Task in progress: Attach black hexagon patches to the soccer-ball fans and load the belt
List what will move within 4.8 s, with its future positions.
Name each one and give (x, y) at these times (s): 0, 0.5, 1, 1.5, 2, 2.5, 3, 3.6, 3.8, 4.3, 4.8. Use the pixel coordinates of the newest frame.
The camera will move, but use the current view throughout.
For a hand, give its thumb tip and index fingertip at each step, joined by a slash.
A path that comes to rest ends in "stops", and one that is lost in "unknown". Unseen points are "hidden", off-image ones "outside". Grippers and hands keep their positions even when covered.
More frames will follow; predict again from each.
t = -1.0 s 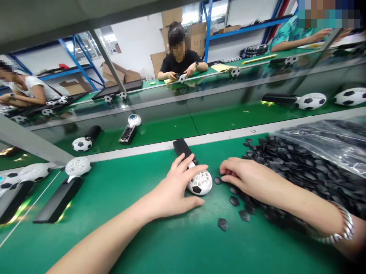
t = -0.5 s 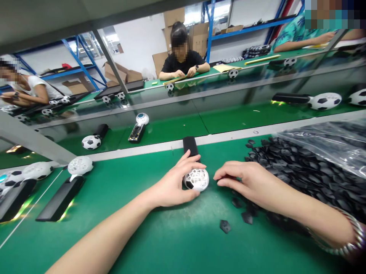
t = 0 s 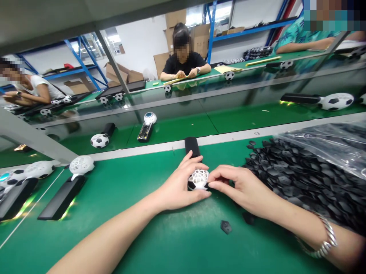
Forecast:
soccer-ball fan with black handle: (196, 169) (197, 170) (198, 169) (195, 164) (205, 174) (205, 173) (204, 172) (200, 165) (201, 166) (199, 168) (200, 168)
black hexagon patch: (207, 185) (205, 184) (204, 186) (188, 181) (186, 186) (185, 185) (185, 185) (182, 176) (183, 177) stops
black hexagon patch: (226, 227) (226, 227) (226, 227) (224, 220) (216, 199) (209, 179) (208, 178) (198, 196) (193, 193) (203, 174) (202, 175)
left hand: (210, 197)/(210, 172) (207, 190)/(210, 172) (206, 191)/(213, 174) (195, 190)/(200, 164) (200, 199)/(205, 175) (195, 193)/(205, 169) (195, 195)/(204, 170) (195, 183)/(198, 162) (194, 183)/(199, 162) (192, 187)/(198, 165) (193, 188)/(199, 166)
right hand: (211, 182)/(210, 188) (207, 181)/(211, 185) (206, 182)/(212, 186) (238, 229)/(226, 227) (214, 186)/(208, 186) (216, 181)/(213, 183) (215, 180)/(211, 186) (207, 195)/(201, 195) (201, 200)/(194, 196) (214, 177)/(207, 180) (212, 176)/(208, 179)

